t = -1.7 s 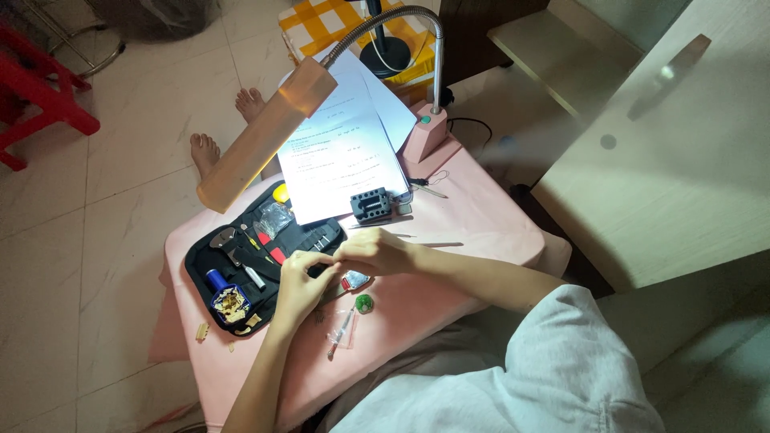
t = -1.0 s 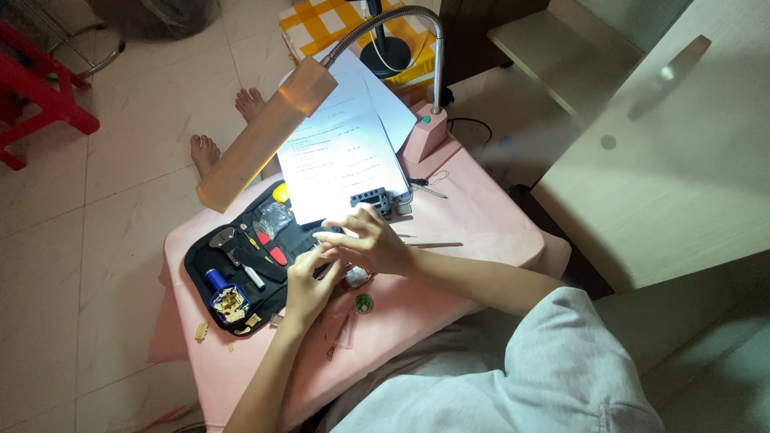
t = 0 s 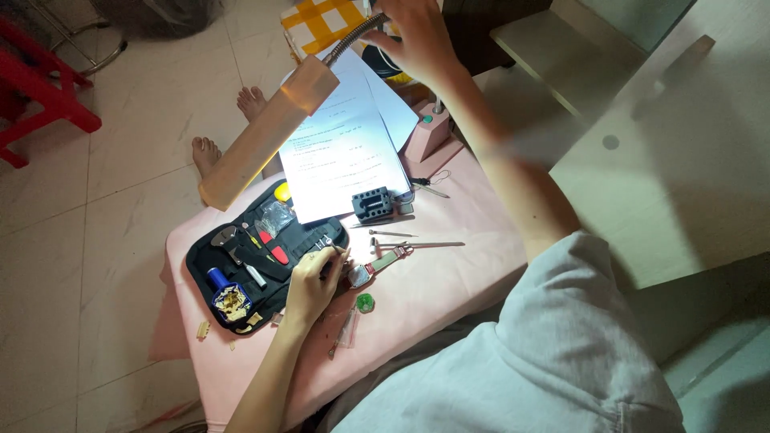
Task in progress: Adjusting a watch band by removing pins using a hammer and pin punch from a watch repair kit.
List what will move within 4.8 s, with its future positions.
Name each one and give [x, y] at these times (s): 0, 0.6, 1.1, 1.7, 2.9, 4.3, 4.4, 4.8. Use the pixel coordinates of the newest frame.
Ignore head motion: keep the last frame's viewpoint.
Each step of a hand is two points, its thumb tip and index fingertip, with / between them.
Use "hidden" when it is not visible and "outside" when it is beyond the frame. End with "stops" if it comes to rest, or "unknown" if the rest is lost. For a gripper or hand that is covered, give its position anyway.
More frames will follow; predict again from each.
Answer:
pink gooseneck desk lamp: [289, 108] [280, 88] [272, 78] stops
small metal hammer: [411, 245] [411, 245] [411, 245] [411, 245] [412, 246] [366, 231] [366, 239] [369, 232]
right hand: [365, 30]/[368, 6] [388, 3]/[387, 11] outside/[396, 11] [379, 21]/outside [437, 249]/[434, 245] [405, 233]/[405, 241] stops

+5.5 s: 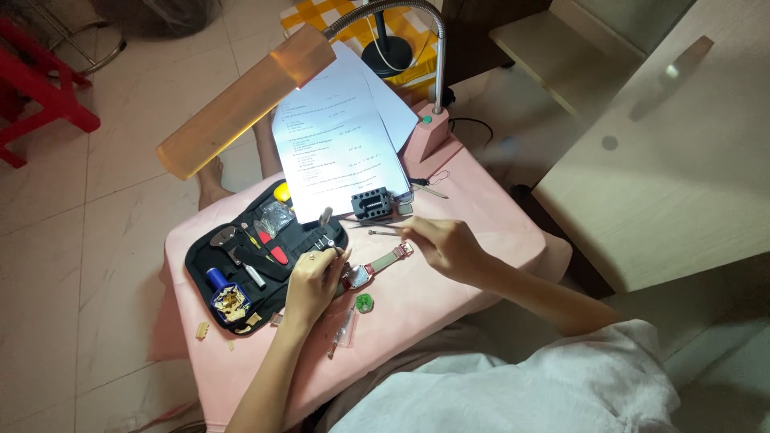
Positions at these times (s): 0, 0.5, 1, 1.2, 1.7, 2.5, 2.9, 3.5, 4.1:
small metal hammer: [367, 221] [366, 217] [367, 230] [363, 230] [365, 218] [366, 219] [365, 230] [396, 250] hidden
right hand: [406, 233]/[404, 238] [406, 227]/[403, 234] [402, 232]/[401, 238] [402, 235]/[400, 242] [405, 231]/[401, 239] [406, 230]/[399, 237] [401, 233]/[398, 239] [399, 244]/[401, 236] [332, 247]/[329, 239]

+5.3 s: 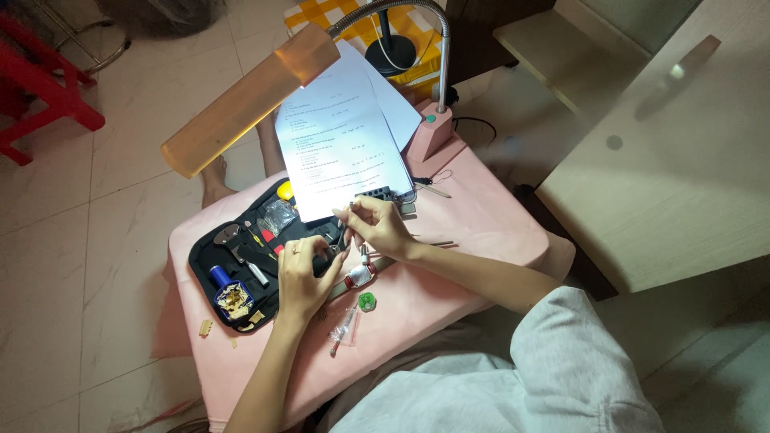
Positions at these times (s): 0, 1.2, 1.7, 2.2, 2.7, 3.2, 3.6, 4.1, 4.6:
thin metal pin punch: [349, 219] [347, 222] [348, 223] [334, 240] [332, 241] [324, 245] [327, 239] [317, 251] [317, 252]
metal link watch band: [331, 253] [327, 245] [330, 244] [317, 246] [317, 250] [314, 248] [276, 246] [306, 259] [306, 259]
left hand: [346, 254]/[329, 245] [333, 250]/[327, 261] [333, 252]/[333, 279] [322, 249]/[313, 243] [321, 254]/[324, 248] [304, 244]/[317, 267] [259, 240]/[282, 253] [288, 245]/[312, 270] [288, 247]/[311, 273]
right hand: [340, 213]/[343, 222] [337, 220]/[334, 232] [339, 220]/[337, 232] [334, 240]/[337, 243] [334, 239]/[345, 252] [329, 244]/[332, 259] [334, 239]/[327, 244] [328, 253]/[320, 249] [329, 254]/[321, 248]

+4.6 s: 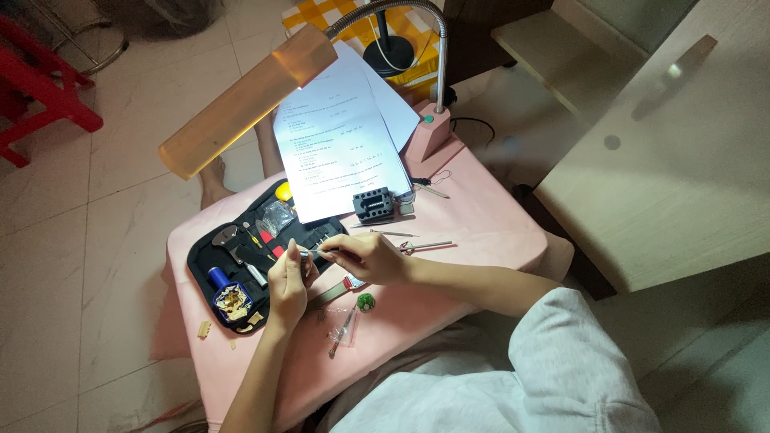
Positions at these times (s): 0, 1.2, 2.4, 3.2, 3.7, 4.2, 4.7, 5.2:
thin metal pin punch: [316, 251] [316, 254] [320, 247] [338, 240] hidden hidden hidden hidden
metal link watch band: [306, 259] [309, 262] [311, 262] [315, 260] [319, 270] [325, 257] [330, 259] [335, 261]
left hand: [287, 247]/[311, 272] [294, 250]/[314, 275] [302, 247]/[328, 253] [310, 249]/[325, 273] [320, 262]/[328, 283] [319, 254]/[323, 246] [332, 268]/[333, 239] [343, 274]/[344, 256]
right hand: [328, 253]/[321, 247] [330, 255]/[320, 254] [327, 249]/[323, 242] [323, 266]/[319, 244] [329, 263]/[331, 260] [331, 257]/[330, 256] [339, 251]/[339, 255] [342, 252]/[347, 266]

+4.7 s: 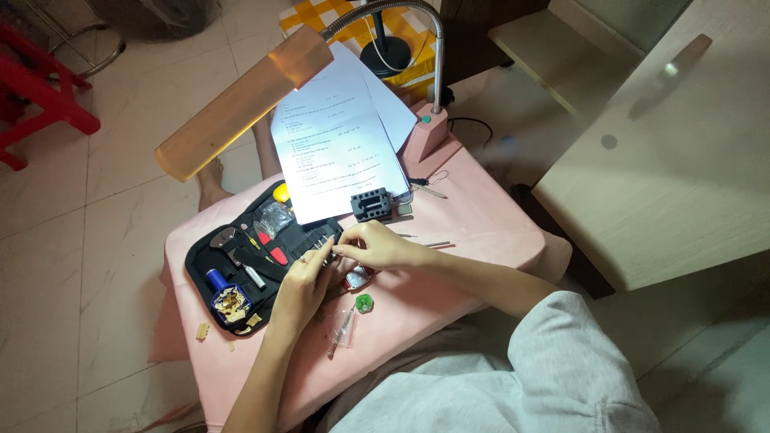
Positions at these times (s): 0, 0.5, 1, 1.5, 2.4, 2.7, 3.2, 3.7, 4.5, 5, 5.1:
metal link watch band: [330, 260] [334, 261] [339, 263] stops
left hand: [331, 268]/[333, 239] [343, 274]/[343, 257] [349, 276]/[345, 268] [344, 274]/[347, 261] [341, 271]/[350, 255] stops
right hand: [338, 251]/[338, 256] [342, 253]/[346, 266] [346, 258]/[352, 262] [346, 246]/[350, 252] [342, 221]/[342, 224] [344, 227]/[340, 220] [338, 232]/[345, 244] stops

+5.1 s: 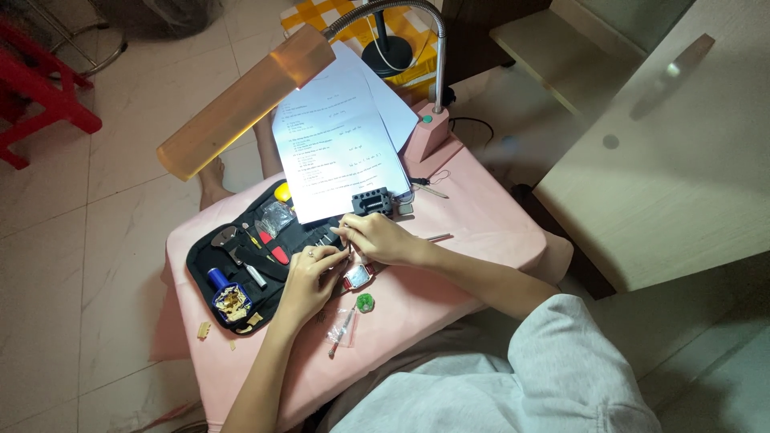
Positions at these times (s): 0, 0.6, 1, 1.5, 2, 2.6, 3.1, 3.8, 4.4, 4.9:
small metal hammer: [434, 238] [434, 238] [434, 238] [434, 238] [434, 238] [404, 251] [393, 247] [351, 234] [357, 236] [360, 232]
thin metal pin punch: [348, 242] hidden hidden hidden [337, 255] [338, 253] [335, 252] stops
right hand: [341, 230]/[346, 243] [338, 248]/[337, 244] [337, 241]/[344, 241] [337, 245]/[346, 245] [337, 250]/[345, 246] [433, 255]/[433, 238] [422, 248]/[422, 243] [407, 231]/[405, 237] [415, 234]/[412, 241] [418, 233]/[413, 242]

